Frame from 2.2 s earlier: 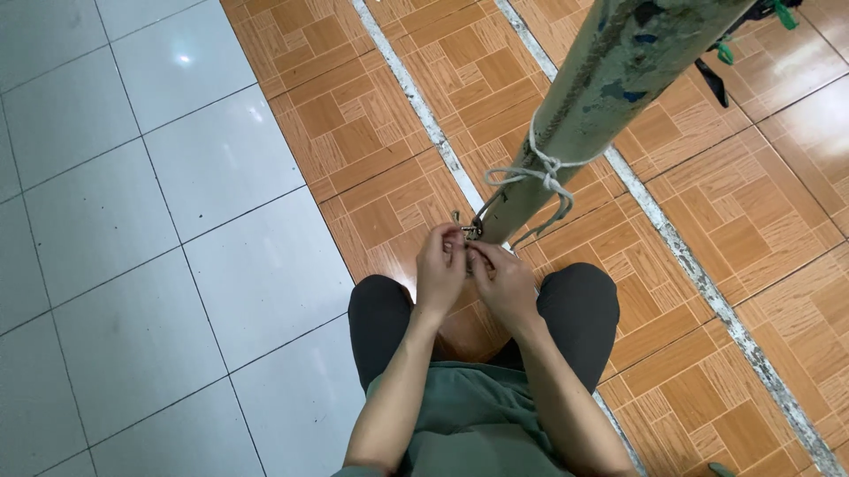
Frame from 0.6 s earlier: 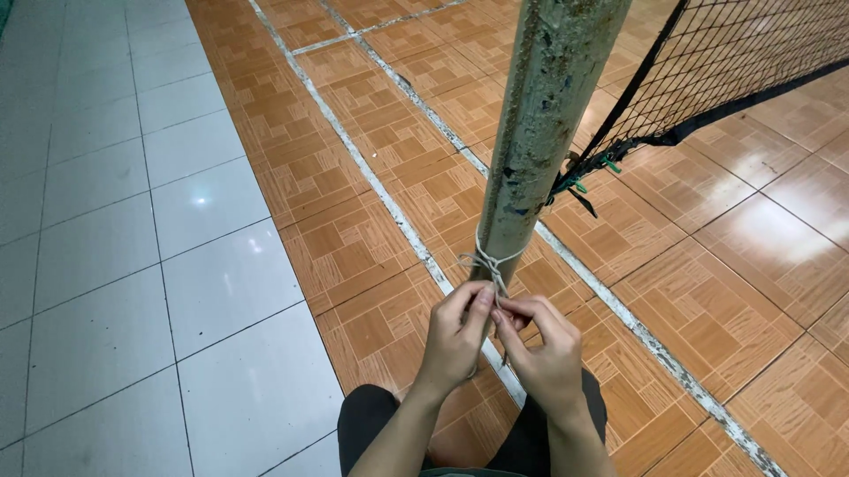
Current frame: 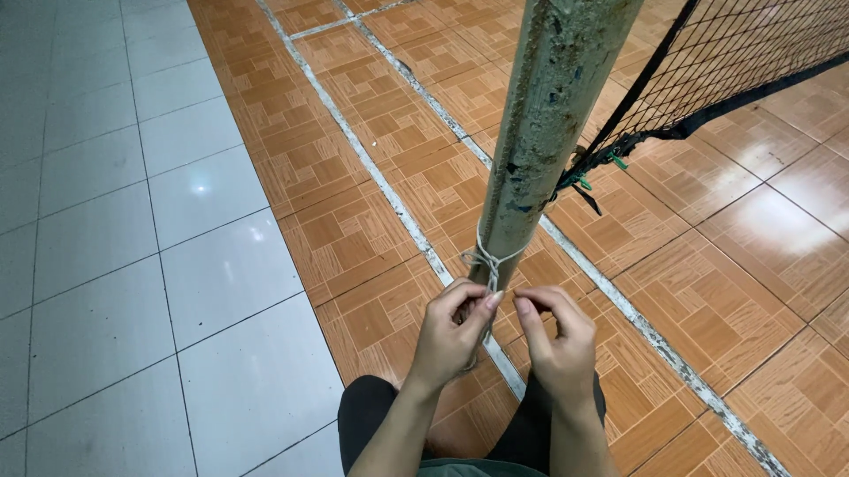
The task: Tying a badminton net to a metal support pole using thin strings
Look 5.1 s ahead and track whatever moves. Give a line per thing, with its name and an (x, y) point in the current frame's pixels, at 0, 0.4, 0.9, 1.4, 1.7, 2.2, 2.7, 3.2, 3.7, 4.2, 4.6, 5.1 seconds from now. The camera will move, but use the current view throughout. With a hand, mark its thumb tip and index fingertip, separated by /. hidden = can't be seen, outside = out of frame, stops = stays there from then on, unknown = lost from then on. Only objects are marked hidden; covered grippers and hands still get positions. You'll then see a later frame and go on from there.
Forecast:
white string: (492, 270) (495, 273) (495, 271) (498, 269) (496, 256) (495, 242) (493, 255) (520, 267) (562, 180) (606, 176) stops
left hand: (497, 302)/(501, 303) (494, 331)/(493, 340) (501, 288)/(498, 291) (517, 331)/(514, 333) (482, 301)/(477, 288) (478, 246)/(489, 232) (475, 248)/(487, 247) (475, 265)/(475, 257) (478, 257)/(473, 254) (476, 267)/(486, 266) (476, 258)/(483, 259) (520, 187)/(514, 164)
right hand: (518, 306)/(515, 295) (496, 306)/(493, 308) (487, 344)/(484, 347) (517, 270)/(502, 268) (499, 260)/(496, 256) (513, 257)/(506, 244) (503, 251)/(507, 248) (472, 322)/(476, 313) (488, 304)/(485, 292) (474, 292)/(471, 300) (475, 293)/(485, 303) (511, 228)/(511, 244)

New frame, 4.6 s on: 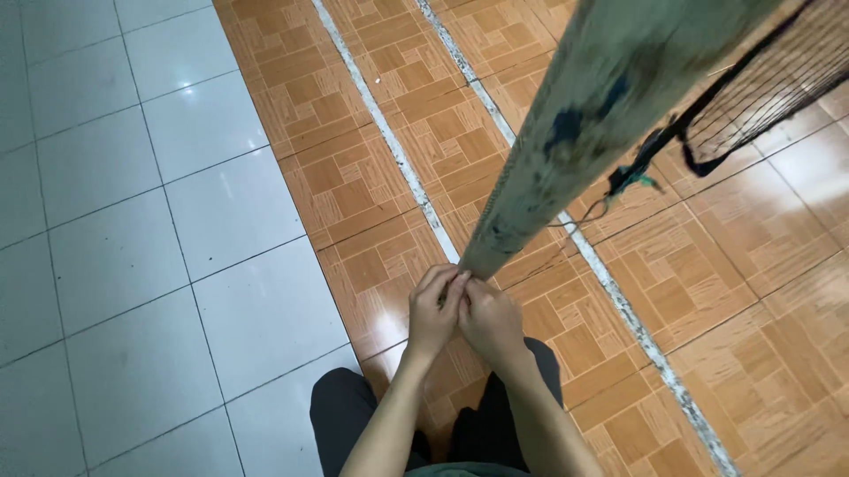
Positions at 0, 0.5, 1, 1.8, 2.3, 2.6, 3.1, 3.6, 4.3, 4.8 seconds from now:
left hand: (464, 277)/(470, 274) (494, 286)/(494, 257) (556, 232)/(554, 201) (573, 198)/(578, 206) (576, 200)/(587, 208) (569, 206)/(576, 211) (490, 196)/(494, 205) (482, 193)/(488, 203) (512, 188)/(520, 201) (544, 196)/(543, 215)
right hand: (461, 295)/(468, 302) (487, 297)/(487, 302) (525, 268)/(530, 271) (547, 235)/(533, 240) (552, 238)/(538, 251) (547, 239)/(536, 259) (489, 235)/(477, 238) (486, 230)/(474, 235) (503, 234)/(491, 240) (524, 248)/(511, 264)

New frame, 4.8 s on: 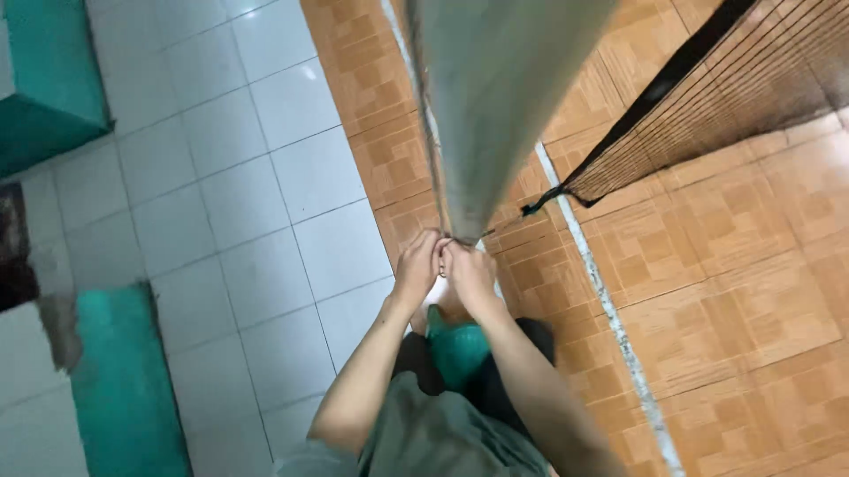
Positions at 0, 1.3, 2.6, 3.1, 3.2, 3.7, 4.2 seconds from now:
blue string: hidden (439, 131) (446, 133) (443, 123) (447, 128) (471, 140) (490, 157)
left hand: (442, 239)/(444, 245) (453, 256)/(442, 205) (443, 190)/(455, 177) (447, 192)/(465, 189) (447, 192)/(466, 185) (445, 191)/(459, 170) (500, 186)/(500, 183)
right hand: (449, 251)/(446, 256) (468, 258)/(458, 238) (486, 127)/(468, 142) (444, 108)/(455, 12) (456, 107)/(448, 55) (503, 208)/(496, 210) (498, 289)/(497, 281)

